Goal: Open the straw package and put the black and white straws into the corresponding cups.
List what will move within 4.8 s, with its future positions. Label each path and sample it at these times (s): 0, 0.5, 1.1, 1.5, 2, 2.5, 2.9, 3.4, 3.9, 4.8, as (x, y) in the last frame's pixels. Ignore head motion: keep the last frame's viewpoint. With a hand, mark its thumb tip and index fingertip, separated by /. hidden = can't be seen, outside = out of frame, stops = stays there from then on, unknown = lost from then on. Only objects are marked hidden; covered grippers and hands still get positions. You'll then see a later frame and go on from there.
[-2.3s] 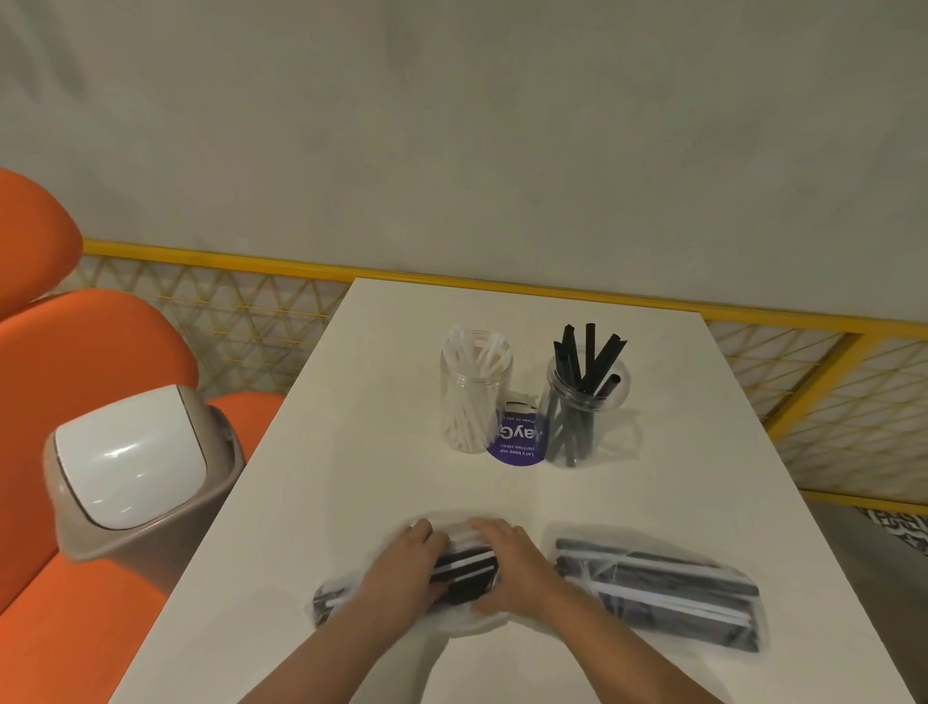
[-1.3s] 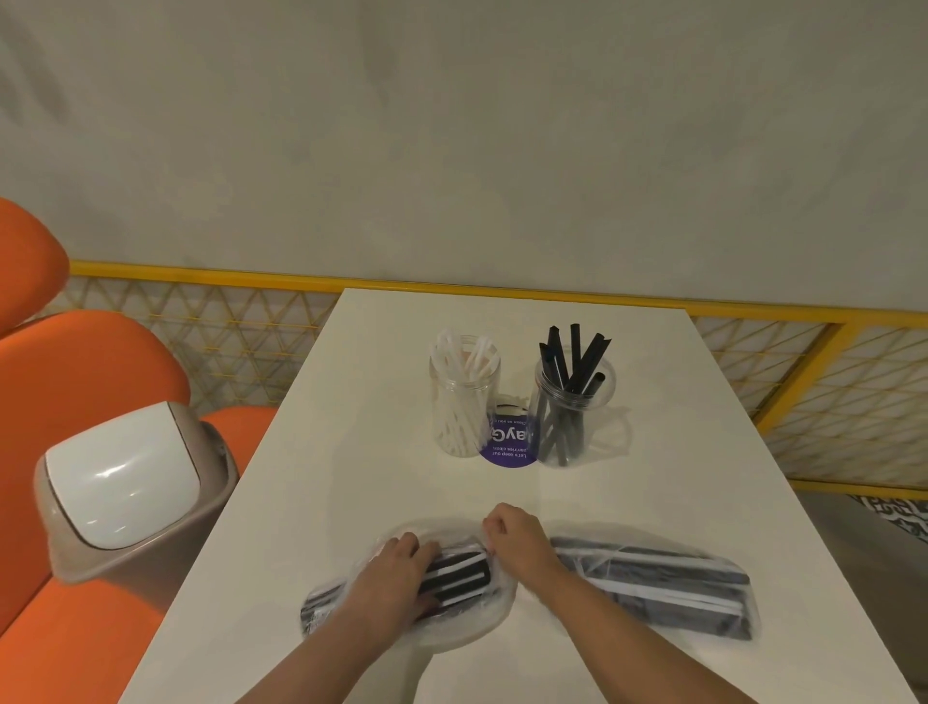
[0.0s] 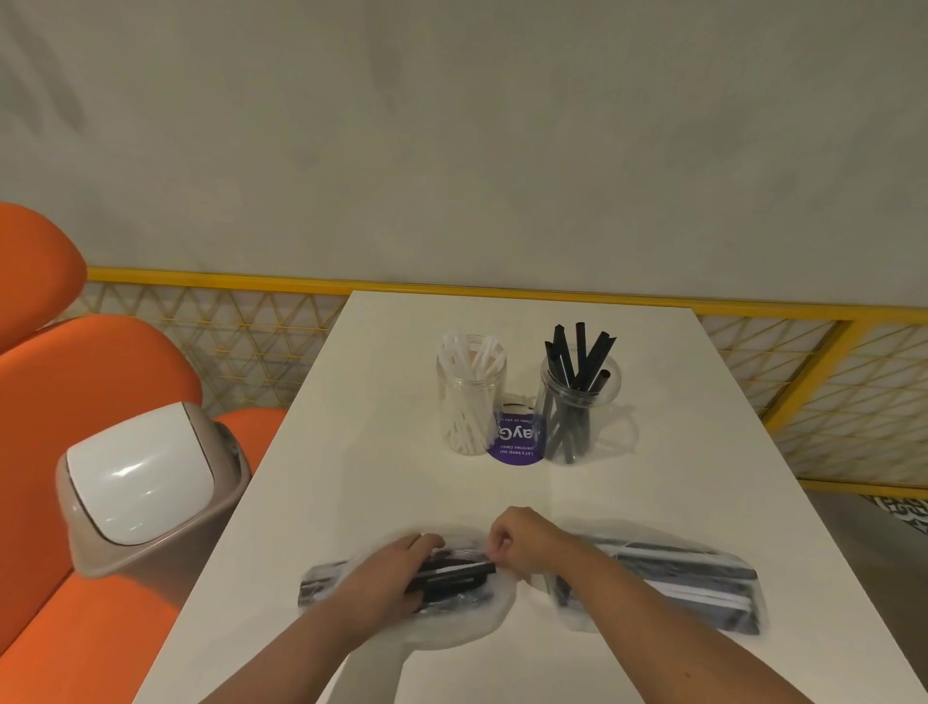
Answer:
opened clear plastic straw bag: (416, 588) (436, 599) (442, 593) (423, 578) (441, 564) stops
bunch of black and white straws: (428, 578) (432, 568) (428, 559) (417, 503) (422, 467) (433, 454) (434, 459) (431, 445) (408, 436) (445, 434)
few white straws: hidden hidden hidden hidden hidden (491, 396) (469, 394) (477, 392) (513, 283) hidden
left hand: (426, 581)/(448, 535) (426, 581)/(432, 563) (440, 567)/(444, 565) (445, 509)/(453, 505) (461, 443)/(455, 470) (461, 418)/(475, 434) (471, 441)/(480, 418) (465, 398)/(463, 425) (425, 386)/(439, 398) (450, 375)/(482, 391)
right hand: (504, 551)/(491, 554) (504, 530)/(497, 532) (519, 525)/(505, 522) (481, 519)/(489, 536) (447, 426)/(443, 428) (498, 353)/(484, 360) (441, 394)/(453, 407) (498, 336)/(482, 343) (529, 238)/(517, 244) (436, 353)/(432, 372)

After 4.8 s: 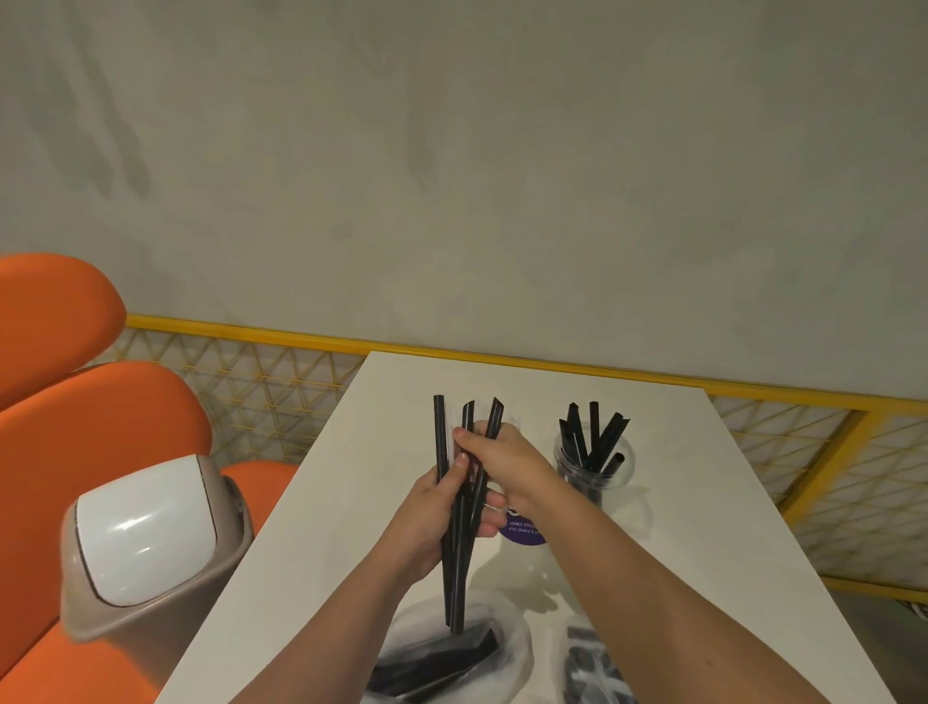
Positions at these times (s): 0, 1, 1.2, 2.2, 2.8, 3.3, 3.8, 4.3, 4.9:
opened clear plastic straw bag: (447, 653) (447, 653) (447, 653) (447, 653) (447, 653) (447, 653) (447, 653) (447, 653) (428, 649)
bunch of black and white straws: (458, 511) (492, 501) (501, 501) (490, 459) (479, 421) (464, 424) hidden hidden hidden
left hand: (467, 451)/(497, 469) (517, 453)/(549, 460) (528, 454)/(544, 479) (508, 431)/(521, 436) (490, 400)/(472, 388) (466, 435)/(424, 413) (517, 409)/(481, 361) (509, 495)/(506, 492) (454, 690)/(458, 659)
right hand: (454, 428)/(449, 446) (604, 378)/(616, 364) (560, 361)/(560, 356) (614, 343)/(612, 319) (582, 403)/(573, 387) (510, 472)/(497, 464) (513, 498)/(501, 494) (491, 556)/(483, 550) (507, 630)/(502, 607)

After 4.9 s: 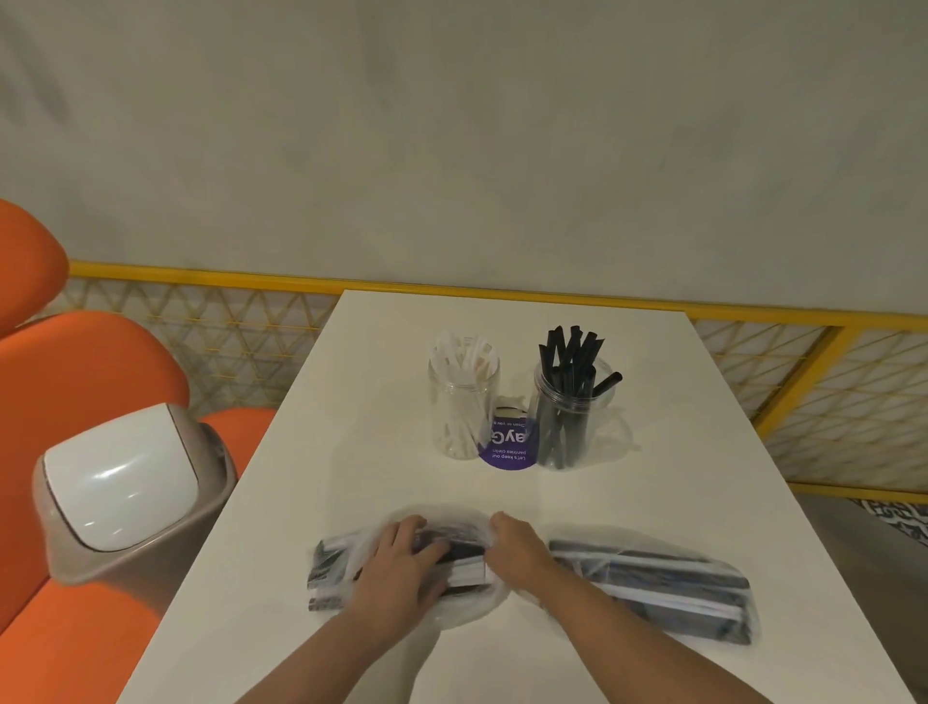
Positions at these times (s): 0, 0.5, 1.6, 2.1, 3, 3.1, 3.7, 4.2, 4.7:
opened clear plastic straw bag: (413, 569) (420, 533) (427, 534) (437, 548) stops
bunch of black and white straws: (435, 563) (432, 529) (435, 532) (427, 511) (419, 439) (436, 438) (470, 439) (475, 437) (467, 431)
few black straws: hidden hidden hidden hidden hidden hidden (501, 395) (530, 431) (584, 341)
left hand: (443, 602)/(446, 575) (444, 562)/(440, 519) (415, 534)/(429, 518) (432, 538)/(433, 525) (448, 408)/(452, 432) (470, 408)/(469, 438) (496, 399)/(513, 415) (504, 411)/(510, 416) (514, 413)/(517, 422)
right hand: (492, 547)/(487, 527) (476, 508)/(476, 500) (490, 531)/(486, 525) (480, 519)/(479, 524) (465, 440)/(462, 425) (467, 380)/(461, 374) (502, 365)/(498, 367) (528, 339)/(519, 351) (585, 254)/(572, 266)

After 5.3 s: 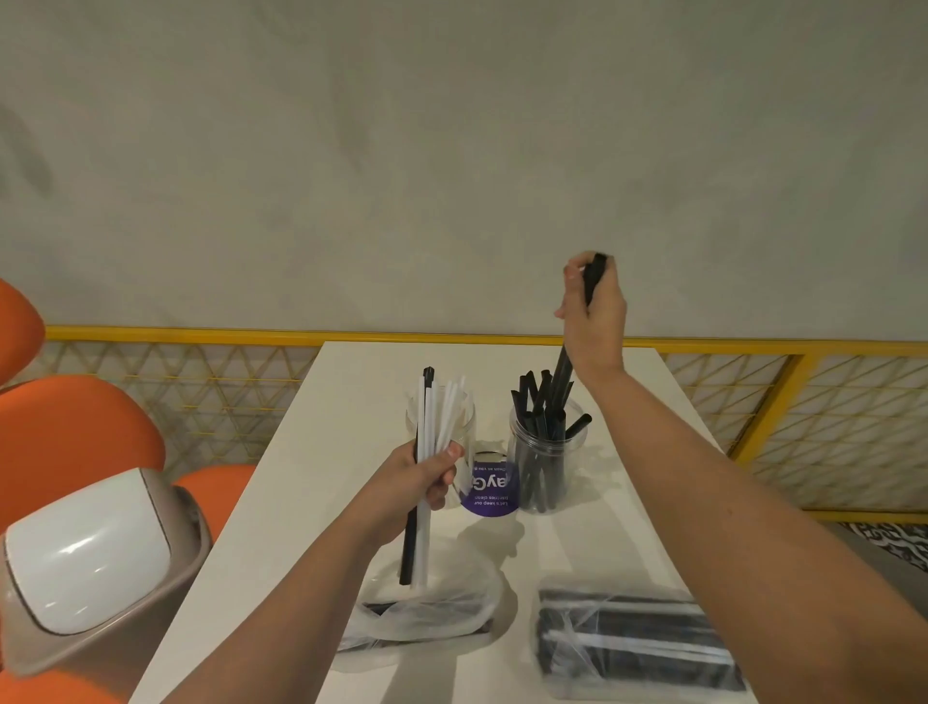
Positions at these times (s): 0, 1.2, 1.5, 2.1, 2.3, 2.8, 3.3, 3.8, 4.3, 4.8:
bunch of black and white straws: (422, 476) (393, 469) (360, 465) (349, 459) (350, 460) (358, 453) (364, 440) (385, 448) (364, 453) (376, 451)
small bunch of white straws: hidden (461, 407) (488, 328) (460, 354) (462, 354) hidden hidden hidden hidden hidden
pair of white straws: hidden hidden hidden hidden hidden hidden hidden (430, 429) (468, 326) hidden
left hand: (462, 445)/(464, 456) (423, 434)/(448, 440) (380, 426)/(397, 431) (360, 410)/(366, 432) (363, 411)/(367, 435) (339, 394)/(356, 437) (352, 388)/(371, 399) (388, 404)/(399, 398) (366, 408)/(375, 401) (383, 408)/(395, 401)
right hand: (575, 262)/(574, 263) (473, 345)/(462, 351) (516, 273)/(500, 277) (463, 304)/(455, 306) (467, 302)/(460, 306) (432, 380)/(449, 351) (373, 448)/(372, 451) (415, 421)/(403, 424) (454, 331)/(443, 337) (446, 360)/(449, 352)

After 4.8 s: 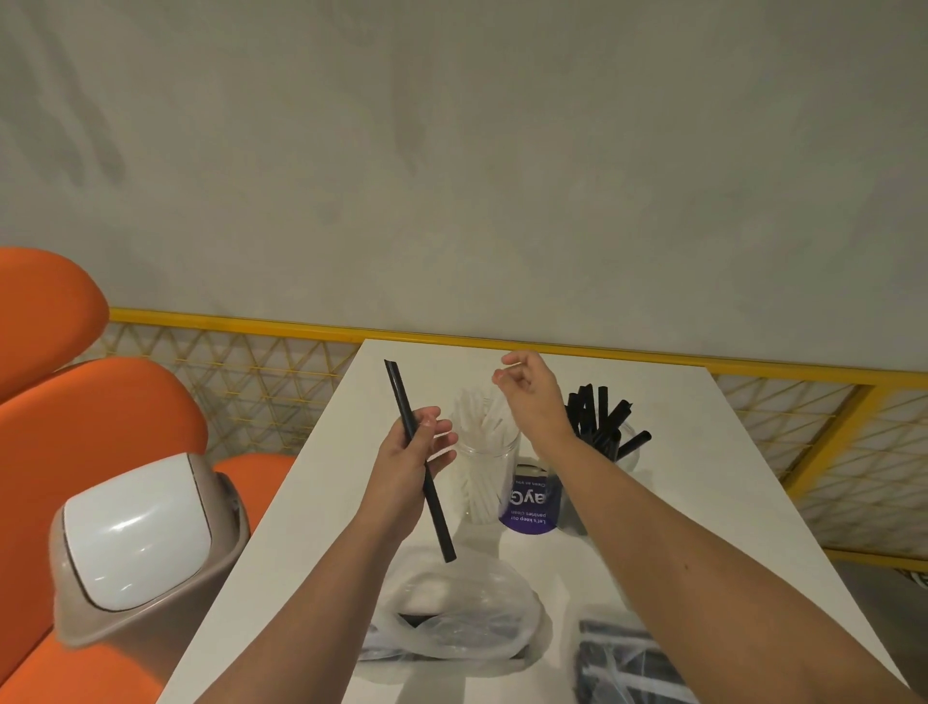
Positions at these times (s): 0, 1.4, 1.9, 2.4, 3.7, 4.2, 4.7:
opened clear plastic straw bag: (452, 613) (452, 613) (443, 650) (432, 657) (483, 700) stops
bunch of black and white straws: hidden hidden (442, 644) (414, 651) (418, 506) (458, 548) (454, 548)
left hand: (430, 416)/(442, 409) (491, 553)/(508, 565) (457, 668)/(457, 615) (437, 644)/(438, 626) (441, 471)/(449, 468) (498, 530)/(501, 527) (503, 541)/(501, 537)
right hand: (496, 370)/(499, 362) (542, 458)/(529, 455) (491, 665)/(496, 615) (514, 620)/(508, 613) (490, 493)/(491, 474) (471, 435)/(470, 425) (597, 316)/(583, 312)

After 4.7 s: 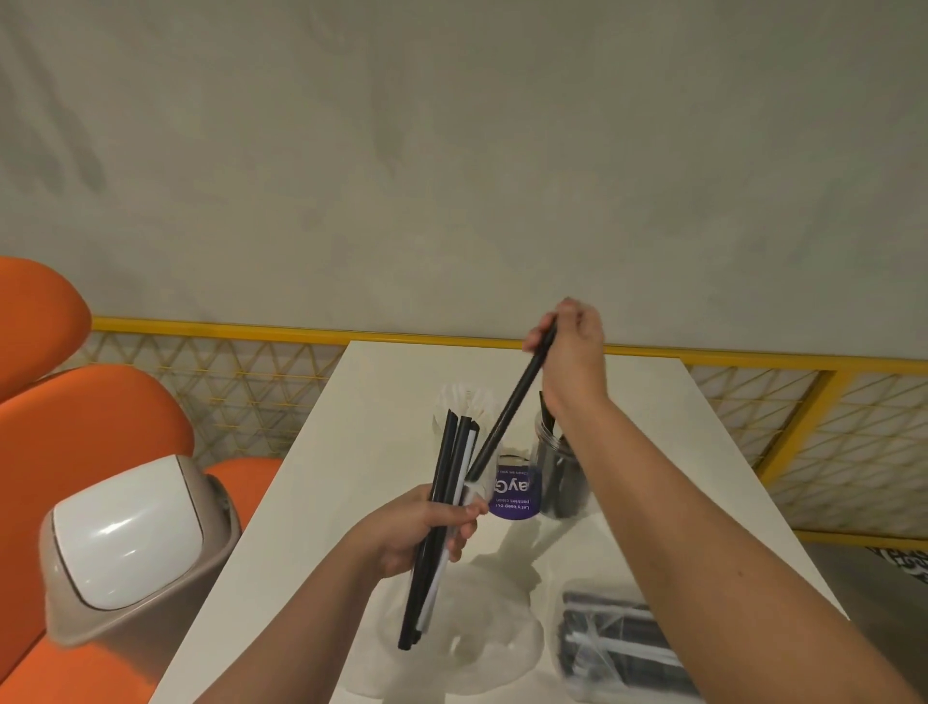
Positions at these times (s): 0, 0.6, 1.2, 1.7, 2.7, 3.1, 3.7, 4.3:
bunch of black and white straws: (439, 527) (448, 514) (464, 489) (459, 482) (454, 479) (445, 478) (450, 478) (404, 461)
pair of black straws: (516, 396) (553, 450) (575, 352) (584, 386) hidden hidden hidden hidden
few white straws: hidden hidden hidden hidden (485, 442) (502, 437) (483, 428) (521, 352)
left hand: (485, 518)/(484, 515) (493, 497)/(499, 497) (509, 465)/(512, 476) (491, 444)/(510, 449) (481, 432)/(507, 441) (476, 438)/(468, 459) (480, 446)/(470, 447) (433, 430)/(427, 436)
right hand: (567, 306)/(553, 302) (469, 404)/(486, 421) (601, 276)/(591, 282) (573, 341)/(576, 337) (490, 387)/(475, 398) (445, 388)/(461, 399) (458, 408)/(462, 418) (531, 303)/(521, 306)

